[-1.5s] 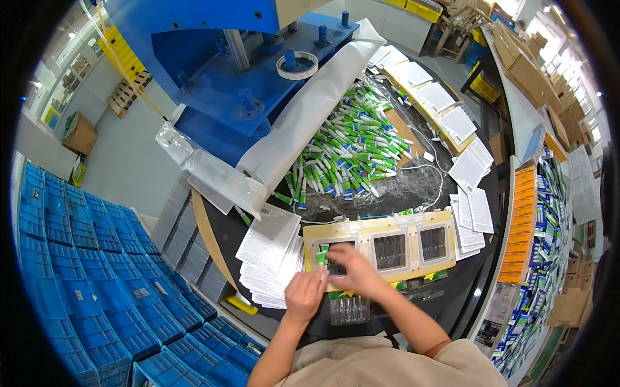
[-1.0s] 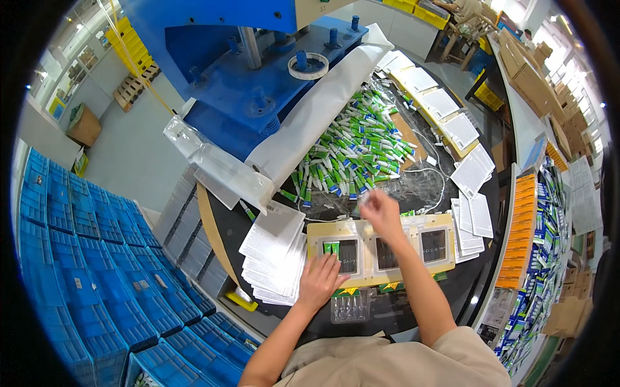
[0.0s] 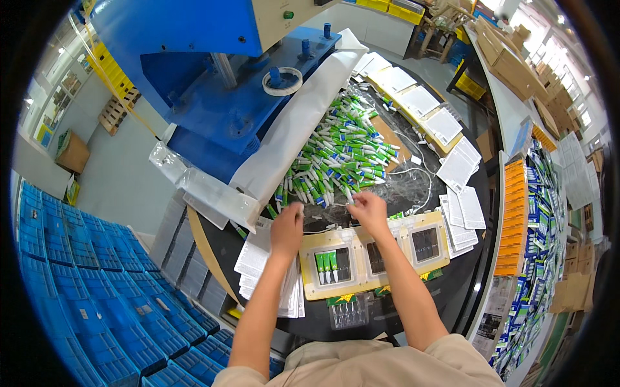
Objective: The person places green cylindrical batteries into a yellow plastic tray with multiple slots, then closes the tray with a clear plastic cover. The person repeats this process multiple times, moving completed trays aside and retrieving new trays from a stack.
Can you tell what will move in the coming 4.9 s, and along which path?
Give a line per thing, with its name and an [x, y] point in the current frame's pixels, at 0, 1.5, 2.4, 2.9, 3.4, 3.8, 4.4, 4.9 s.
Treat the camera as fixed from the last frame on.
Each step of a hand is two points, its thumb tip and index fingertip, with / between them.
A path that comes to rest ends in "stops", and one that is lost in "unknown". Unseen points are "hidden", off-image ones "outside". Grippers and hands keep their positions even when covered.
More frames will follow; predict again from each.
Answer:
green and white tube: hidden hidden hidden hidden [361, 273] [387, 253] stops
green and white tube: hidden hidden hidden hidden hidden [361, 190] [388, 251] [386, 248]
left hand: [304, 215]/[299, 209] [346, 285]/[352, 272] [321, 215]/[326, 200] [331, 207]/[331, 200] [354, 278]/[351, 269] [381, 274]/[387, 264] [373, 277]/[372, 257] unknown
right hand: [347, 207]/[352, 201] [384, 265]/[385, 257] [349, 197]/[352, 195] [381, 266]/[380, 253] [376, 252]/[380, 247] [361, 199]/[365, 195] [387, 264]/[385, 254] [383, 270]/[383, 259]

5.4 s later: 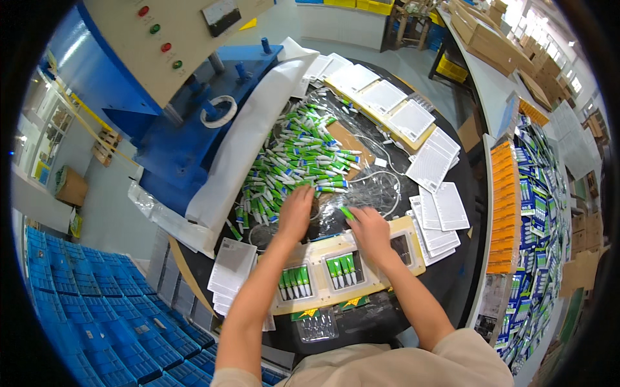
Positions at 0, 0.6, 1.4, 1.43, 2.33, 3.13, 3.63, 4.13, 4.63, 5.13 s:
green and white tube: [349, 215] [356, 263] stops
green and white tube: hidden [301, 232] [310, 273] [311, 274] [390, 254] stops
green and white tube: hidden hidden hidden hidden hidden hidden hidden [351, 202] [398, 245] [396, 246]
green and white tube: hidden hidden hidden hidden hidden hidden [320, 176] [405, 254] [412, 254] [401, 243]
left hand: [303, 205]/[312, 188] [303, 239]/[300, 231] [315, 279]/[312, 264] [314, 280]/[312, 266] [387, 279]/[390, 269] [386, 275]/[384, 259] [322, 196]/[320, 186] [342, 209]/[339, 205] [395, 265]/[399, 256] [392, 265]/[396, 258]
right hand: [349, 221]/[351, 212] [355, 270]/[358, 259] [351, 221]/[349, 217] [352, 221]/[349, 216] [381, 238]/[377, 228] [394, 262]/[394, 253] [329, 190]/[329, 187] [405, 260]/[409, 254] [409, 258]/[414, 252] [401, 251]/[404, 245]

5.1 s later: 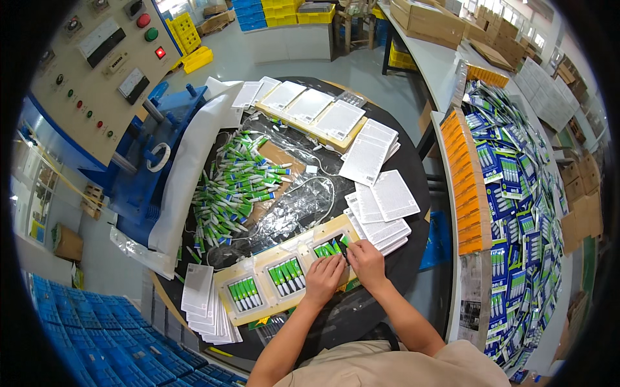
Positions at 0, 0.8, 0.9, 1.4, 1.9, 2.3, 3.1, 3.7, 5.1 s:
white backing card: [197, 289] [197, 289] [197, 289] [197, 289] [197, 289] [197, 289] [197, 289] [197, 289] [232, 292]
white backing card: hidden hidden hidden hidden hidden hidden [393, 195] [393, 195] [372, 198]
left hand: [341, 267]/[342, 259] [344, 276]/[332, 252] [344, 276]/[331, 251] [339, 279]/[325, 256] [340, 280]/[326, 254] [342, 281]/[324, 253] [337, 281]/[325, 255] [340, 282]/[326, 255] [243, 319]/[237, 313]
right hand: [348, 251]/[349, 244] [345, 255]/[344, 248] [344, 255]/[342, 249] [343, 263]/[340, 255] [337, 267]/[336, 247] [339, 268]/[335, 249] [337, 269]/[333, 251] [337, 272]/[340, 248] [364, 246]/[358, 221]

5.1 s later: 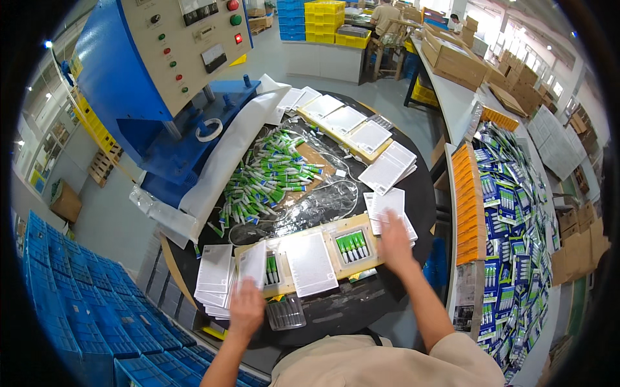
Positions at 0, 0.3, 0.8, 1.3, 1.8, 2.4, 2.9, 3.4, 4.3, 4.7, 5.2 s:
white backing card: [252, 267] [264, 282] [265, 269] [373, 142] stops
white backing card: [388, 205] [390, 206] [393, 217] [355, 251] [327, 109] stops
sealed blister pack: hidden hidden hidden hidden hidden hidden hidden [214, 235] [214, 235] [266, 272] [308, 297]
sealed blister pack: hidden hidden hidden hidden hidden hidden hidden [240, 265] [369, 248] [361, 242] [320, 290]
left hand: [256, 295]/[251, 289] [291, 305]/[288, 297] [283, 304]/[286, 288] [315, 299]/[309, 276] [330, 277]/[316, 253] [274, 300]/[259, 282] [205, 310]/[208, 302] [228, 342]/[241, 336] [176, 284]/[182, 285] [297, 301]/[294, 283] [316, 300]/[332, 283]
right hand: [377, 244]/[376, 222] [392, 229]/[390, 220] [407, 241]/[401, 230] [369, 280]/[362, 267] [333, 259]/[339, 235] [426, 221]/[433, 224] [429, 238]/[424, 243] [417, 255]/[416, 246] [363, 282]/[364, 267] [365, 269]/[366, 260] [349, 302]/[343, 300]

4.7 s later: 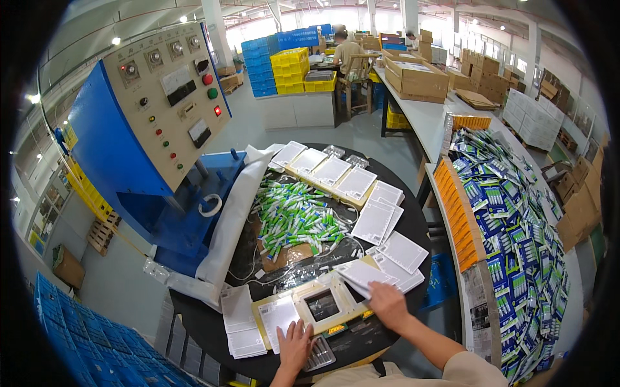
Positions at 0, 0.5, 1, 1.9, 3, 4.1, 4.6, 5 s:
sealed blister pack: [282, 322] [325, 336] [544, 295] hidden hidden hidden hidden hidden
sealed blister pack: [366, 277] [337, 329] [541, 291] hidden hidden hidden hidden hidden
stack of clear blister trays: [319, 354] [313, 353] [308, 352] [303, 356] stops
left hand: [316, 341]/[310, 326] [332, 334]/[342, 316] [321, 373]/[314, 364] [311, 368]/[308, 365] [287, 334]/[286, 323] [274, 338]/[264, 328] [267, 335]/[265, 337] [252, 348]/[255, 349]
right hand: [372, 300]/[372, 291] [363, 330]/[357, 330] [548, 291]/[545, 290] [329, 367]/[326, 363] [294, 331]/[294, 327] [338, 305]/[336, 299] [317, 314]/[312, 314] [313, 319]/[308, 318]

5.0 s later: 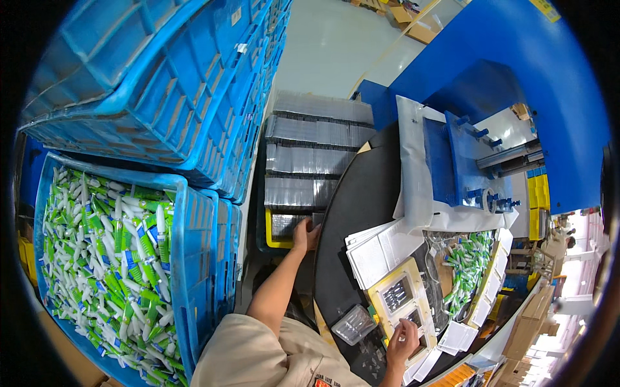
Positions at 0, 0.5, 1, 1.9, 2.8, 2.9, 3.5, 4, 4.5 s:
stack of clear blister trays: [316, 223] [300, 225] [280, 231] [349, 354] [363, 351] [363, 351] [369, 350] [375, 353] [375, 353]
clear blister tray: hidden hidden hidden hidden hidden hidden [426, 354] [412, 345] [410, 347]
left hand: [318, 225]/[313, 224] [297, 228]/[293, 227] [269, 236]/[271, 232] [327, 375]/[336, 367] [341, 355]/[361, 340] [341, 355]/[361, 340] [338, 361]/[367, 348] [387, 322]/[398, 318] [434, 260]/[438, 253]
right hand: [399, 326]/[401, 322] [313, 245]/[311, 237] [304, 222]/[304, 222] [353, 357]/[355, 352] [340, 359]/[343, 353] [340, 359]/[343, 353] [414, 368]/[419, 366] [410, 343]/[411, 340] [434, 293]/[437, 291]

